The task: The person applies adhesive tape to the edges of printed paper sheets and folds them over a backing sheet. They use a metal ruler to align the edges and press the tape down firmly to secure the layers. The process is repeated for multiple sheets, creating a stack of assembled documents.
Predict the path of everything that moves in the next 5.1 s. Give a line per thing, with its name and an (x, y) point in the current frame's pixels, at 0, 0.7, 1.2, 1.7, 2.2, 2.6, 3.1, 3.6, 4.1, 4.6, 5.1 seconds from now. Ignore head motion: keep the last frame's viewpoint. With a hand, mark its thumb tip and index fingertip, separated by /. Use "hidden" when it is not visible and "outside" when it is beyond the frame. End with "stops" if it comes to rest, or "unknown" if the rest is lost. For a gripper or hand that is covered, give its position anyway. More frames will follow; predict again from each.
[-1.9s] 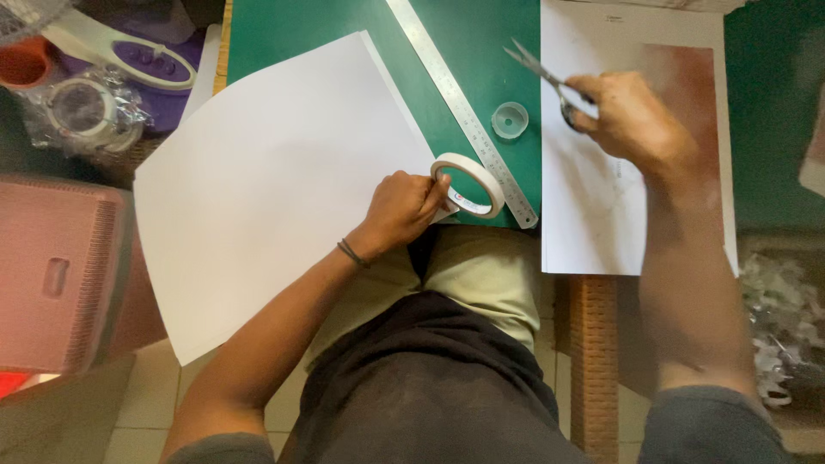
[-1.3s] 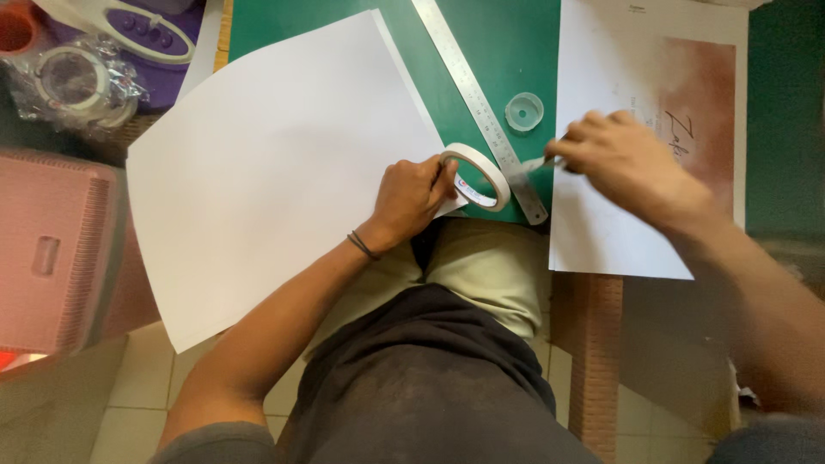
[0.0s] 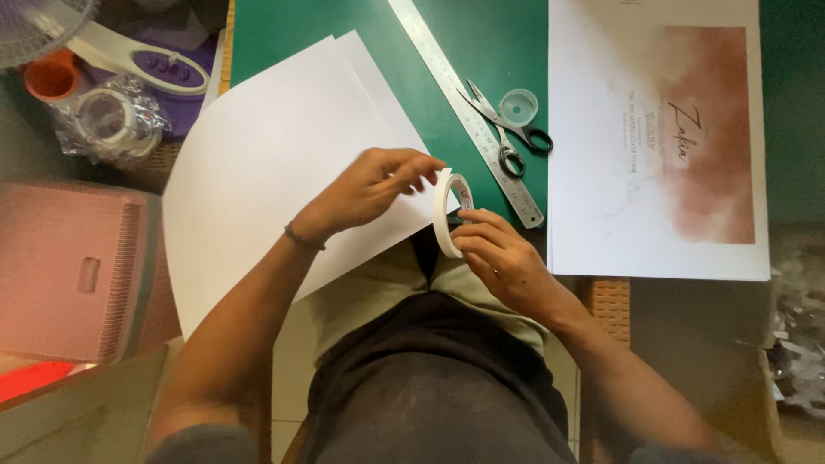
black-handled scissors: (503, 126) (503, 126) (503, 126) (503, 126) (503, 126) (497, 125) (510, 125) (523, 171) (472, 189) (500, 120) (426, 114)
white tape roll: (452, 214) (474, 215) (477, 219) (479, 226) (474, 241) (446, 229) (428, 183) (421, 189) (425, 199) (428, 239) (391, 189)
small clear plastic lid: (518, 107) (518, 107) (518, 107) (518, 107) (518, 107) (518, 107) (489, 137) (430, 42) stops
left hand: (428, 168)/(441, 171) (346, 22)/(340, 27) (345, 24)/(336, 34) (340, 19)/(332, 23) (446, 234)/(461, 202) (446, 209)/(448, 195) (434, 176)/(439, 192) (433, 174)/(437, 182) (444, 179)/(434, 190) (449, 223)/(445, 205) (425, 195)/(407, 168)
right hand: (465, 255)/(457, 245) (470, 233)/(465, 215) (472, 223)/(467, 215) (471, 230)/(466, 220) (471, 245)/(466, 223) (507, 167)/(521, 145) (535, 155)/(530, 122) (556, 191)/(541, 161) (527, 179)/(500, 165) (540, 147)/(538, 103) (463, 212)/(470, 218)

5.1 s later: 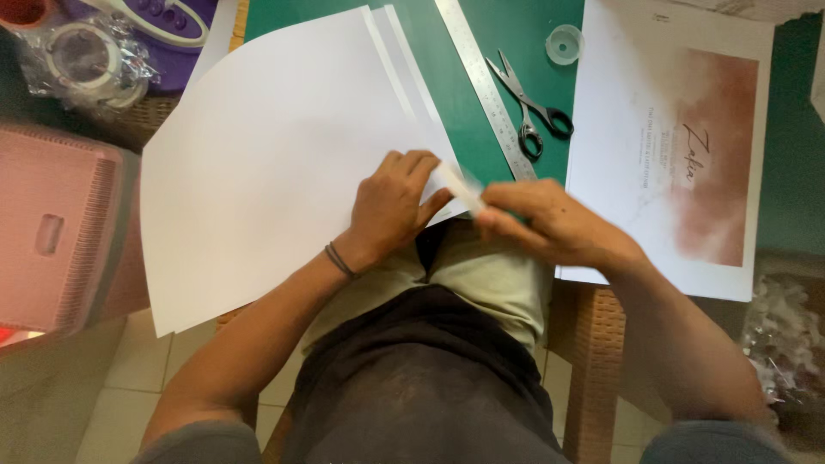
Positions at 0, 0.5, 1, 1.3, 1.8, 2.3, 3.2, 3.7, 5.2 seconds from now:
white tape roll: (464, 191) (549, 5) stops
printed Khanifah sheet: (289, 161) (289, 161) (321, 130) (305, 83) (314, 192) (429, 159) (477, 192) (454, 201) (432, 183)
printed Khanifah sheet: (421, 97) (421, 97) (421, 97) (361, 210) hidden hidden hidden hidden hidden
left hand: (452, 194)/(434, 164) (452, 245)/(443, 170) (197, 149)/(231, 134) (191, 201)/(205, 198) (118, 391)/(170, 385) (189, 88)/(155, 25) (19, 168)/(130, 153) outside/(61, 162) (335, 44)/(337, 36)
right hand: (493, 215)/(496, 222) (481, 116)/(469, 86) (512, 139)/(517, 111) (497, 256)/(493, 242) (415, 214)/(409, 206) (593, 158)/(589, 152) outside outside (351, 60)/(351, 47)

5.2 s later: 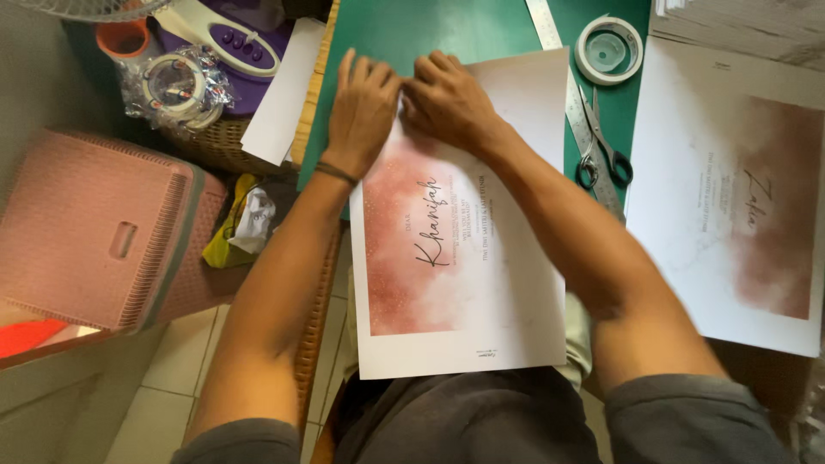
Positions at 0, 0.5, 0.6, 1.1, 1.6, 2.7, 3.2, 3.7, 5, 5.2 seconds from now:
printed Khanifah sheet: (460, 217) (445, 232) (443, 234) (450, 228) (450, 220) (448, 223) (440, 229) (444, 231) (446, 222) (441, 228)
left hand: (395, 87)/(397, 80) (358, 125)/(338, 94) (356, 131)/(337, 102) (364, 132)/(344, 101) (376, 133)/(340, 95) (374, 135)/(343, 98) (374, 127)/(343, 93) (366, 135)/(341, 97) (372, 119)/(350, 87) (380, 126)/(346, 87)
right hand: (410, 103)/(411, 92) (521, 97)/(525, 94) (515, 104)/(525, 103) (347, 79)/(353, 75) (344, 58)/(342, 48) (569, 124)/(578, 117) (799, 295)/(815, 290) (549, 118)/(552, 80) (500, 84)/(512, 88) (468, 117)/(505, 93)

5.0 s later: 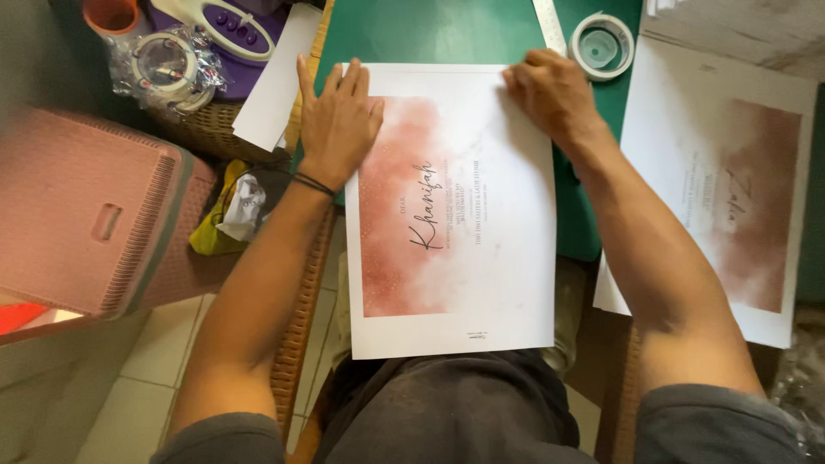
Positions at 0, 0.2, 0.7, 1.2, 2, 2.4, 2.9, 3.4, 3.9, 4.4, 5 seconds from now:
printed Khanifah sheet: (450, 209) (445, 215) (454, 33) hidden hidden hidden hidden hidden hidden hidden hidden
printed Khanifah sheet: hidden hidden (405, 6) (437, 208) (449, 213) (450, 217) (439, 209) stops
left hand: (382, 102)/(360, 70) (389, 111)/(357, 69) (324, 85)/(335, 59) (352, 102)/(351, 79) (404, 76)/(401, 67) (375, 106)/(361, 73) (355, 109)/(330, 78) (371, 123)/(336, 88) stops
right hand: (507, 74)/(518, 79) (474, 106)/(511, 84) (471, 28)/(458, 8) (502, 204)/(477, 189) (425, 80)/(413, 69) (471, 95)/(478, 93) (395, 125)/(371, 100) (333, 60)/(338, 55) (344, 65)/(351, 61) (346, 57)/(351, 61) (346, 67)/(350, 62)

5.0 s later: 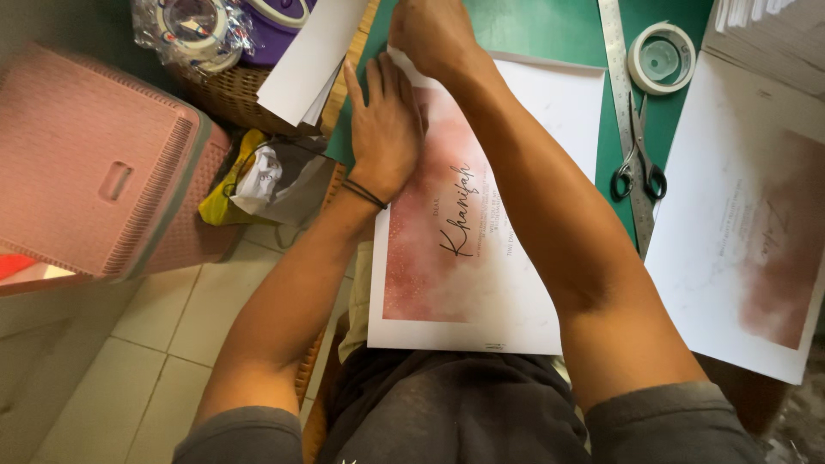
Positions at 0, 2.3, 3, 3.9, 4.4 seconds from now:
right hand: (400, 38)/(405, 33) (403, 25)/(405, 26) (396, 30)/(397, 22) (542, 141)/(544, 126) (714, 276)/(740, 257)

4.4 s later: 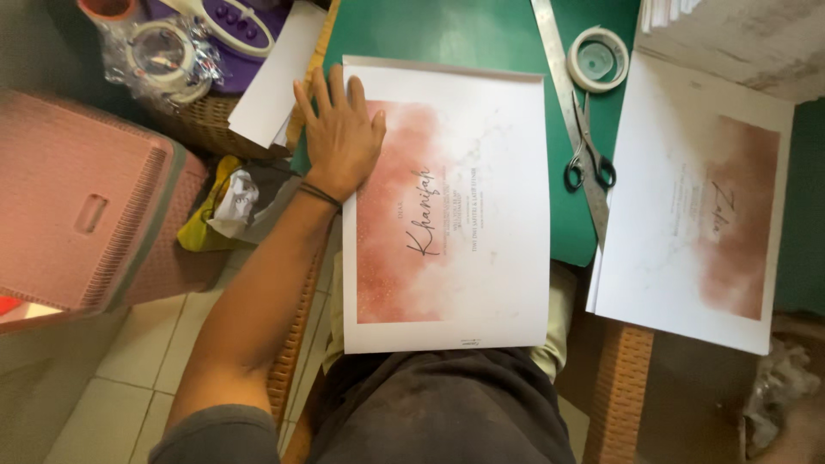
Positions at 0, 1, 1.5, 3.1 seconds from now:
metal ruler: (570, 110) (570, 110) (570, 110) (439, 142)
printed Khanifah sheet: (445, 209) (439, 214) (428, 208) (414, 130)
left hand: (383, 115)/(352, 77) (365, 105)/(341, 67) (428, 117)/(409, 69) (441, 48)/outside
right hand: (671, 242)/(693, 222) (501, 90)/(512, 94) (558, 240)/(586, 201) (453, 273)/(470, 221)

